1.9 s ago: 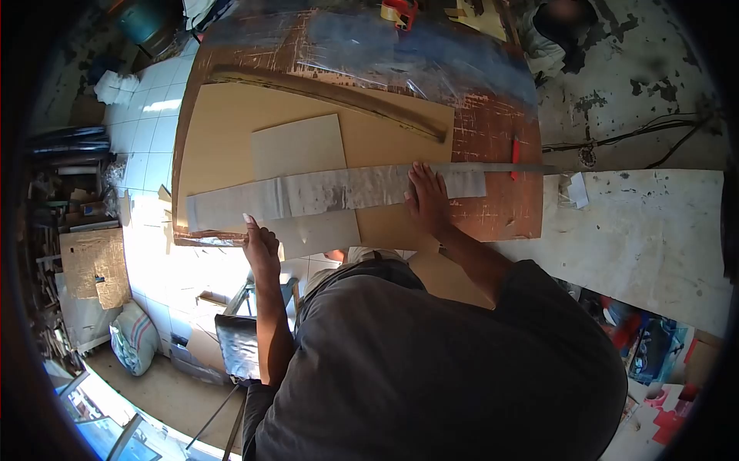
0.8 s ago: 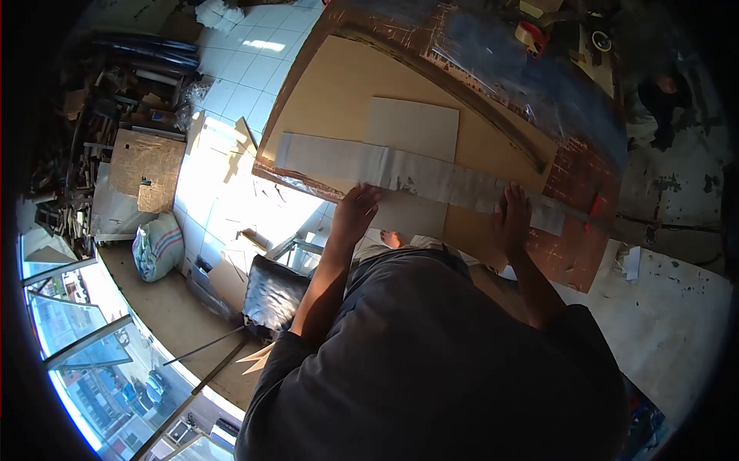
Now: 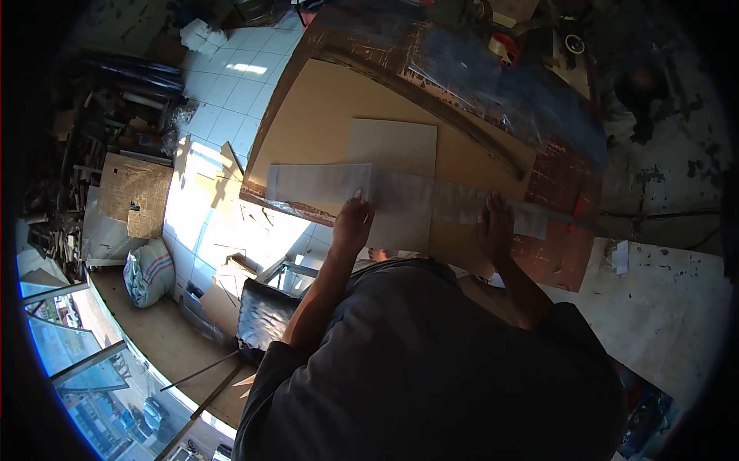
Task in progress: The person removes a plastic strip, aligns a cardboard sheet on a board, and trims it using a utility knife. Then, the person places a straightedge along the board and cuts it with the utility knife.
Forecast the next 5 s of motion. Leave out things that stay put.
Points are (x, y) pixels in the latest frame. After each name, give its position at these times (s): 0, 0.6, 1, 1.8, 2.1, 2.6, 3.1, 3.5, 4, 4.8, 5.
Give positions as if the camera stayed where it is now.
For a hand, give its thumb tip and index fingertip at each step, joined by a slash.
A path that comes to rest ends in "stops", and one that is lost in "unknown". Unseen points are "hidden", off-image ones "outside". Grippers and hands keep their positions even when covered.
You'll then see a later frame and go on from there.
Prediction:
translucent plastic strip: (404, 192) (407, 192) (379, 192) (352, 196) (346, 194) (357, 186) (379, 188) (373, 189) (363, 190) stops
left hand: (359, 201)/(362, 199) (371, 191)/(378, 190) (332, 187)/(337, 181) (256, 192)/(255, 181) (266, 188)/(268, 172) (273, 177)/(280, 158) (300, 173)/(308, 140) (251, 177)/(280, 145) (268, 178)/(274, 157) (282, 183)/(282, 167) (284, 186)/(277, 172)
right hand: (483, 218)/(490, 198) (483, 219)/(491, 200) (487, 218)/(496, 201) (495, 215)/(509, 200) (494, 216)/(508, 200) (494, 216)/(508, 200) (495, 216)/(508, 200) (493, 217)/(503, 200) (493, 217)/(503, 200) (447, 213)/(473, 198) (445, 212)/(472, 196)

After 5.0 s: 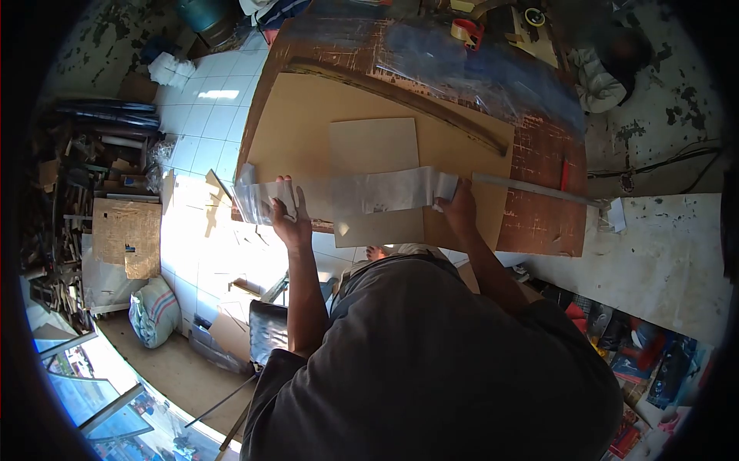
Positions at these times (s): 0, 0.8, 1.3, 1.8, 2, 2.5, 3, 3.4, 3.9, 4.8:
translucent plastic strip: (346, 194) (371, 186) (389, 186) (404, 194) (403, 193) (403, 186) (402, 186) (418, 165) (471, 78) (471, 78)
grey rectangular cardboard sheet: (375, 168) (375, 168) (375, 168) (375, 168) (375, 168) (375, 168) (375, 168) (375, 168) (375, 168) (369, 182)
left hand: (273, 199)/(265, 187) (251, 196)/(254, 180) (240, 186)/(235, 177) (264, 187)/(262, 183) (265, 186)/(263, 181) (258, 180)/(254, 173) (281, 185)/(280, 177) (277, 134)/(279, 124) (384, 77)/(382, 71) (350, 239)/(332, 236)
right hand: (435, 199)/(459, 179) (490, 188)/(495, 181) (536, 191)/(538, 192) (547, 194)/(548, 196) (546, 196)/(550, 195) (541, 196)/(546, 194) (539, 201)/(541, 201) (586, 180)/(584, 179) (583, 164)/(584, 159) (464, 192)/(462, 188)

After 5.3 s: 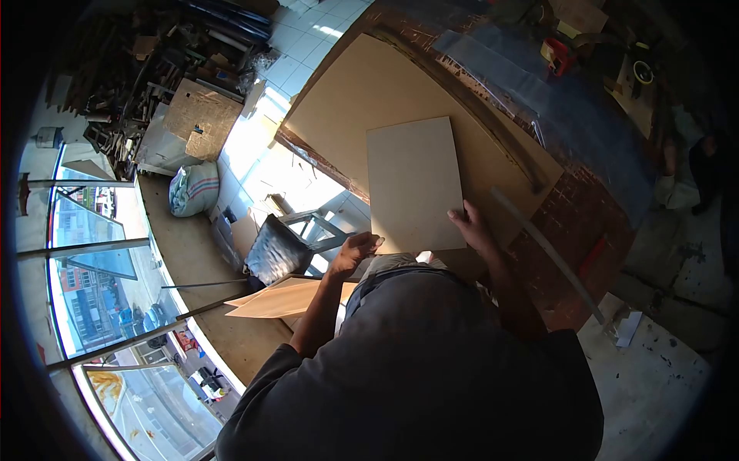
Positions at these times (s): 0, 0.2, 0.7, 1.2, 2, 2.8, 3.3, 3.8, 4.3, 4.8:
grey rectangular cardboard sheet: (416, 187) (409, 192) (369, 171) (356, 132) (357, 96) (358, 92) stops
long wooden straightedge: (468, 99) (468, 99) (468, 99) (468, 99) (468, 99) (467, 82) (461, 78) stops
left hand: (377, 240)/(378, 246) (373, 232)/(379, 230) (342, 221)/(345, 218) (308, 154)/(316, 156) (307, 99)/(306, 98) (312, 95)/(311, 95) (315, 90)/(312, 87) (364, 43)/(357, 32) stops
right hand: (449, 210)/(450, 204) (444, 223)/(443, 216) (435, 211)/(434, 212) (419, 183)/(420, 186) (413, 69)/(421, 57) (404, 60)/(405, 53) (401, 54)/(407, 50) (399, 53)/(408, 50) (401, 53)/(409, 50) (406, 55)/(413, 53)

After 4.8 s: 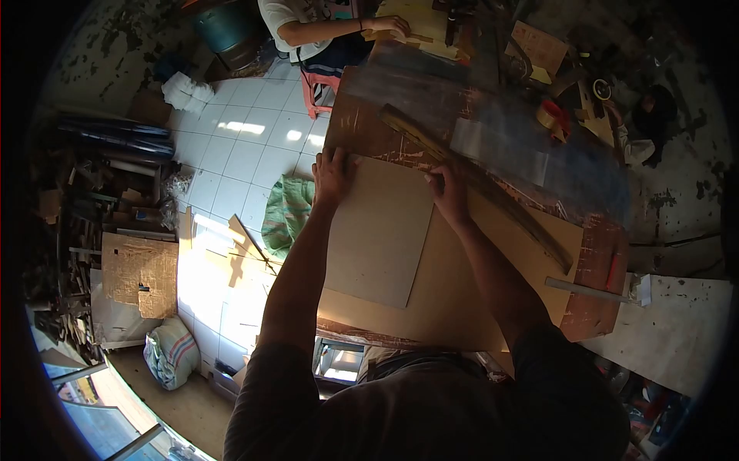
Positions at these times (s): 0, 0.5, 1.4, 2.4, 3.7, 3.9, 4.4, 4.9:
left hand: (356, 160)/(346, 151) (355, 158)/(347, 150) (354, 156)/(348, 151) (355, 157)/(346, 152) (354, 154)/(344, 151) (354, 154)/(344, 151) (328, 175)/(324, 164) (370, 294)/(368, 283)
right hand: (427, 177)/(434, 172) (437, 180)/(443, 176) (432, 176)/(443, 172) (434, 176)/(443, 174) (421, 186)/(424, 179) (378, 229)/(386, 201) (372, 239)/(385, 203) (370, 239)/(384, 205)

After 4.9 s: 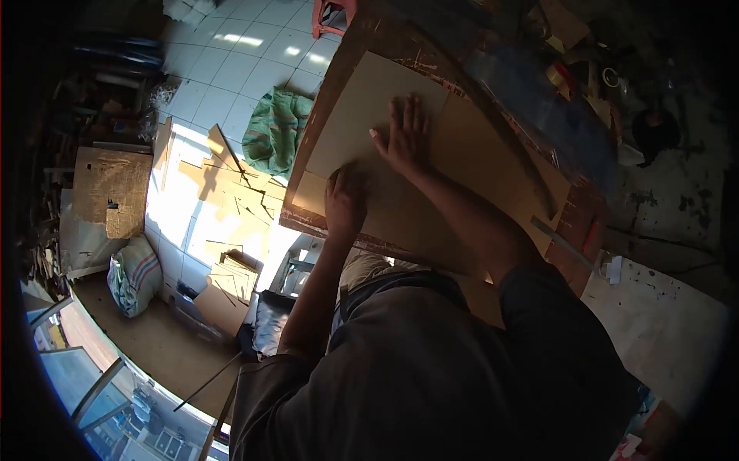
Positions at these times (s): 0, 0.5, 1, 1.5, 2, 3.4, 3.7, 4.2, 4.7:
red utility knife: (590, 235) (590, 235) (593, 228) (589, 226) (583, 236) (322, 183) (322, 182) (339, 190) (320, 181)
left hand: (366, 186)/(366, 173) (373, 193)/(366, 171) (373, 193)/(365, 154) (364, 176)/(364, 140) (354, 173)/(370, 138) (349, 178)/(387, 133) stops
right hand: (374, 131)/(396, 99) (435, 150)/(444, 130) (586, 232)/(596, 234) (585, 229)/(588, 230) (580, 241)/(580, 234) (337, 192)/(339, 188) (334, 191)/(343, 188) (352, 198)/(358, 193) (332, 188)/(340, 185)

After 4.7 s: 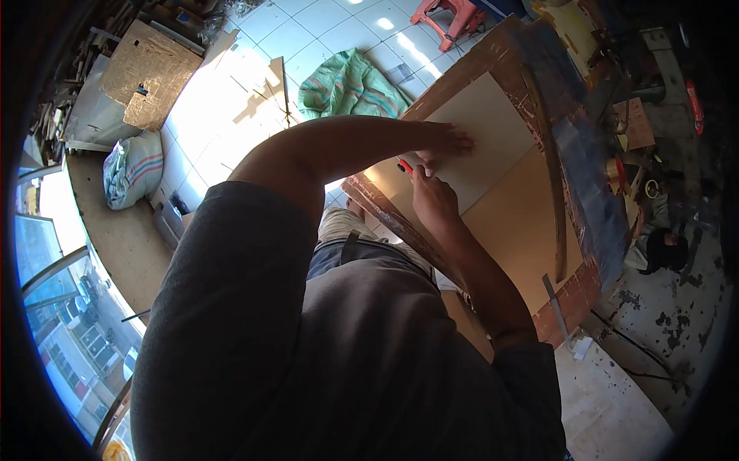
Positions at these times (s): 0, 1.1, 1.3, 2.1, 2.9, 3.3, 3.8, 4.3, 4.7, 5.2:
grey rectangular cardboard sheet: (473, 150) (473, 150) (473, 150) (475, 162) (497, 209) (507, 222) (519, 229) (521, 230) (515, 224) (516, 222)
long wooden straightedge: (554, 167) (554, 167) (554, 167) (554, 167) (548, 188) (551, 176) stops
red utility knife: (406, 167) (441, 223) (477, 242) (484, 215) (563, 242) (576, 228) (583, 220) (572, 220) stops
left hand: (419, 174)/(473, 153) (417, 173)/(475, 153) (437, 174)/(475, 152) (437, 180)/(437, 158) (472, 240)/(476, 217) (483, 247)/(488, 224) (498, 256)/(503, 233) (502, 259)/(509, 238) (524, 206)/(530, 183) (543, 180)/(546, 163)
right hand: (414, 178)/(421, 179) (447, 231)/(452, 226) (469, 241)/(471, 238) (479, 219)/(476, 215) (557, 245)/(570, 243) (570, 229)/(581, 228) (576, 222)/(586, 223) (569, 222)/(577, 219) stops

